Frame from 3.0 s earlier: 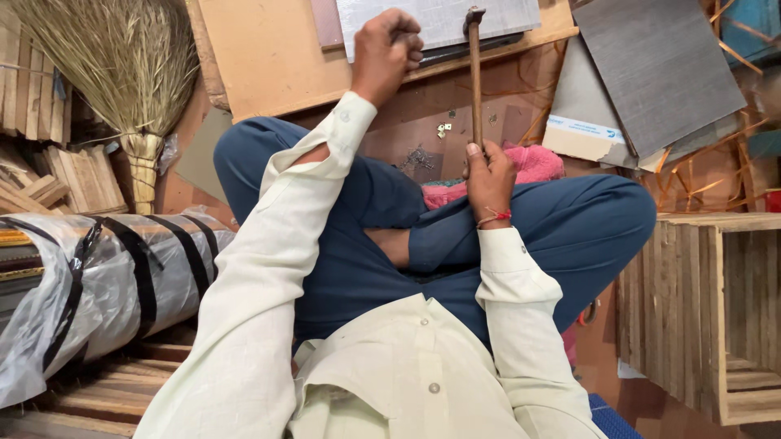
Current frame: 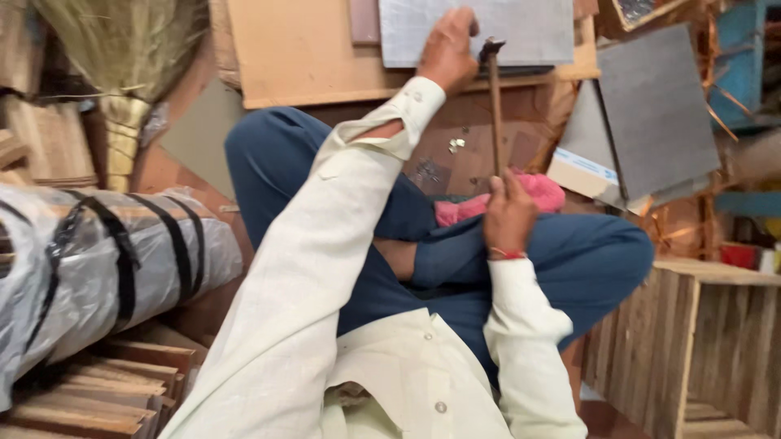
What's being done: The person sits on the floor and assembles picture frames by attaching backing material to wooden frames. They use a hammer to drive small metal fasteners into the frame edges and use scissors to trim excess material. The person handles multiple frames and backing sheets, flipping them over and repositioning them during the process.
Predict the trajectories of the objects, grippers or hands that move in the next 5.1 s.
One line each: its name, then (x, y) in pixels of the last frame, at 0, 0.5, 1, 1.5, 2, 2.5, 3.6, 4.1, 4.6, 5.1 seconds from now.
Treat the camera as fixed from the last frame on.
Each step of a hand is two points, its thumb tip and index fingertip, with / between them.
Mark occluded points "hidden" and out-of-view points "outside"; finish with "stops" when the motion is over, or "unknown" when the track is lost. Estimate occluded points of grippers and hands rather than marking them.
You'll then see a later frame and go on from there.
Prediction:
wooden-handled hammer: (495, 122) (506, 120) (493, 117) (492, 121) (492, 115) (491, 112) (494, 109) (495, 110) (508, 101) (480, 117)
wooden picture frame with grey backing: (488, 24) (468, 37) (462, 55) (505, 43) (505, 43) (505, 43) (517, 40) (521, 37) (519, 41) (542, 44)
left hand: (466, 46)/(475, 28) (412, 38)/(411, 23) (427, 43)/(419, 46) (415, 113)/(417, 109) (429, 122)/(428, 121) (425, 69)/(430, 62) (442, 46)/(450, 46) (452, 53)/(453, 51) (450, 51)/(455, 49) (443, 55)/(460, 18)
right hand: (496, 177)/(504, 164) (502, 173)/(496, 178) (493, 174)/(493, 163) (487, 172)/(482, 170) (484, 169)/(480, 168) (483, 167)/(480, 166) (487, 171)/(483, 168) (491, 179)/(494, 166) (495, 179)/(502, 159) (487, 180)/(495, 162)

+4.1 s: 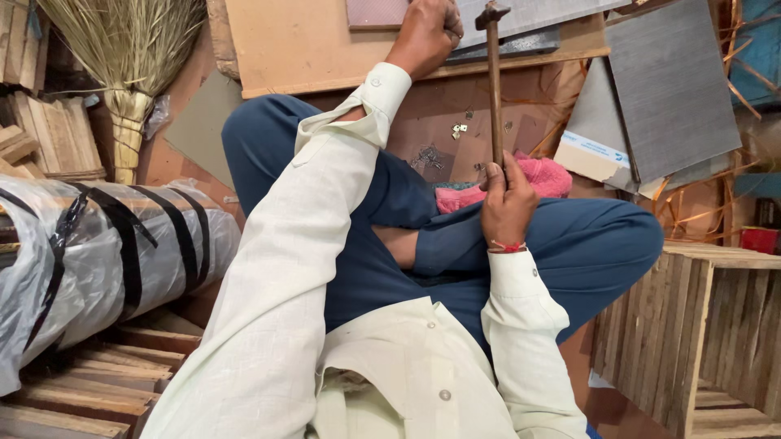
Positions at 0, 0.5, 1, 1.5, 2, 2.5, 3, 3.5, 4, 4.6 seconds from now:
wooden-handled hammer: (494, 91) (508, 81) (479, 99) (520, 69) (505, 91) (434, 204) (441, 209) stops
wooden picture frame with grey backing: (525, 15) (523, 19) (547, 20) (545, 22) (543, 11) (538, 24) (538, 16) outside (569, 6) outside
left hand: (454, 34)/(455, 32) (452, 33)/(457, 30) (445, 36)/outside (448, 40)/outside (445, 48)/outside (442, 52)/(449, 44) (445, 65)/(448, 61) (473, 66)/(470, 70) (475, 38)/(458, 18) (432, 21)/(434, 18)
right hand: (494, 164)/(498, 150) (498, 164)/(505, 143) (490, 165)/(498, 146) (499, 162)/(512, 141) (500, 163)/(498, 160) (445, 208)/(434, 212) (475, 105)/(490, 106) (530, 76)/(527, 74) (601, 73)/(597, 54) (589, 99)/(594, 101)

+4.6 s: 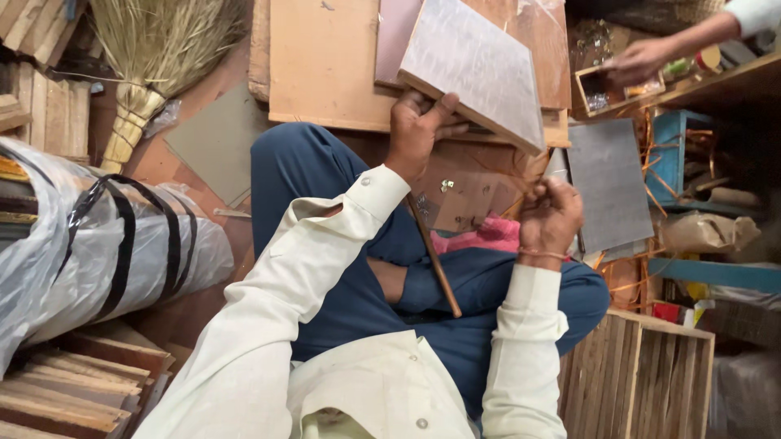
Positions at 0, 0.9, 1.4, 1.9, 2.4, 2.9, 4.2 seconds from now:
wooden picture frame with grey backing: (473, 67) (476, 88) (462, 120) (502, 87) (573, 26) (520, 200) (519, 269)
orange-handled scissors: hidden hidden hidden hidden (528, 372) (671, 329) (554, 316)
left hand: (452, 96)/(451, 94) (457, 104)/(453, 101) (414, 93)/(401, 77) unknown
right hand: (556, 180)/(559, 183) (502, 206)/(505, 205) (497, 178)/(501, 174) (540, 353)/(538, 349) (526, 361)/(522, 353) (652, 348)/(678, 299) (556, 363)/(564, 295)

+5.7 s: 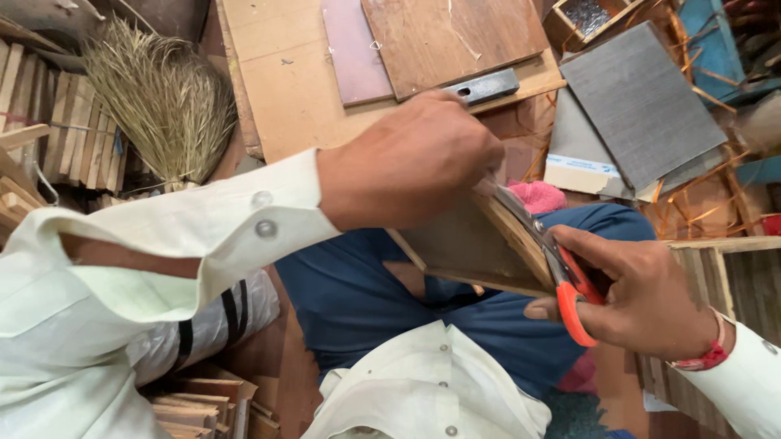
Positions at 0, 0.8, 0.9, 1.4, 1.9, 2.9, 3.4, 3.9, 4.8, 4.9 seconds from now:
wooden picture frame with grey backing: (464, 234) (456, 226) (455, 225) (457, 220) (443, 216) (476, 239) (470, 138) (467, 80) (434, 94) (434, 94)
orange-handled scissors: (549, 254) (539, 232) (539, 229) (551, 225) (532, 219) (688, 241) hidden hidden hidden hidden
left hand: (469, 183)/(469, 165) (440, 168)/(440, 146) (448, 162)/(448, 141) (466, 213)/(493, 84) (438, 153)/(464, 104) (459, 179)/(486, 150) unknown
right hand: (536, 311)/(550, 236) (531, 293)/(544, 217) (534, 289)/(542, 219) (529, 312)/(544, 203) (515, 289)/(513, 179) (644, 268)/(680, 262) (595, 342)/(603, 333) (595, 355)/(584, 340) (507, 190)/(508, 177) (504, 191)/(503, 177)

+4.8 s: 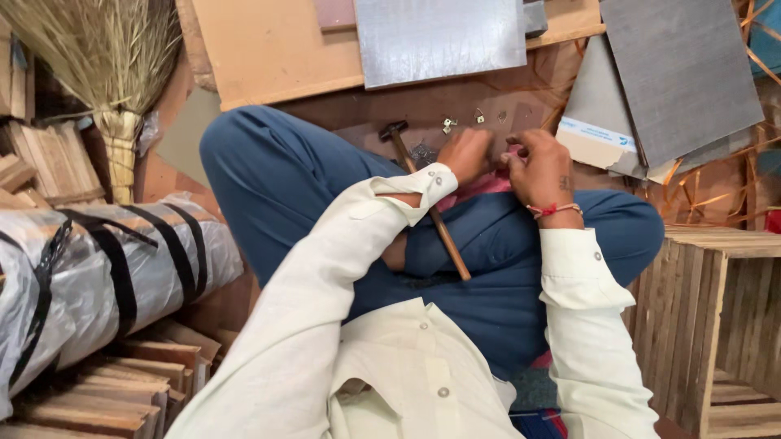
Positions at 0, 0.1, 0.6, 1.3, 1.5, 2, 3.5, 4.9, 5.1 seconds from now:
wooden picture frame with grey backing: (442, 30) (442, 30) (442, 30) (434, 14) (436, 19) (434, 18) (433, 21) outside outside
small metal hanger clip: hidden hidden (463, 150) (447, 79) (448, 83) (445, 84) (449, 88) (457, 37) (445, 41)
left hand: (495, 161)/(487, 152) (502, 154)/(497, 145) (470, 141)/(465, 130) (436, 81)/(436, 76) (442, 86)/(443, 93) (437, 87)/(443, 89) (443, 91)/(452, 104) (375, 33)/(373, 35) (372, 28)/(364, 27)
right hand: (508, 153)/(512, 137) (505, 153)/(506, 137) (479, 147)/(477, 140) (465, 84)/(462, 86) (468, 88)/(464, 88) (463, 89)/(458, 90) (466, 90)/(462, 91) (543, 34)/(546, 29) (522, 39)/(531, 26)

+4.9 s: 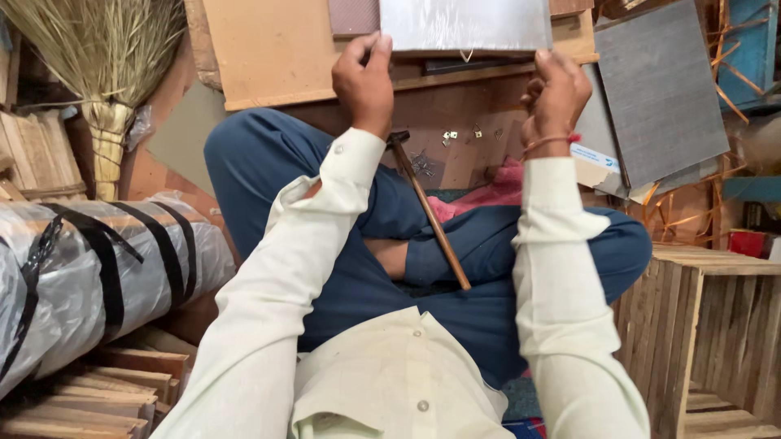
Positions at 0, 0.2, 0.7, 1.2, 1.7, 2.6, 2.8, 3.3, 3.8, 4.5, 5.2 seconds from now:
wooden-handled hammer: (430, 213) (430, 213) (430, 213) (430, 213) (430, 213) (430, 213) (430, 213) (430, 213) (429, 210) (432, 199) (501, 105)
wooden picture frame with grey backing: (465, 17) (449, 11) (448, 20) outside outside stops
left hand: (382, 44)/(379, 45) (378, 38)/(369, 36) (381, 41)/(380, 38) (390, 35)/(384, 32) (422, 75)/(419, 67) (436, 122)/(435, 114) (441, 121)/(439, 113) (448, 133)/(449, 129) (446, 32)/(453, 36) (448, 45)/(454, 44) (450, 42)/(454, 46)
right hand: (540, 57)/(541, 53) (520, 61)/(528, 49) (433, 156)/(436, 143) (427, 159)/(428, 150) (431, 134)/(432, 128) (434, 134)/(438, 130) (444, 127)/(440, 122) (452, 136)/(456, 127) (420, 206)/(429, 188) (427, 220)/(420, 207) (497, 182)/(503, 166)

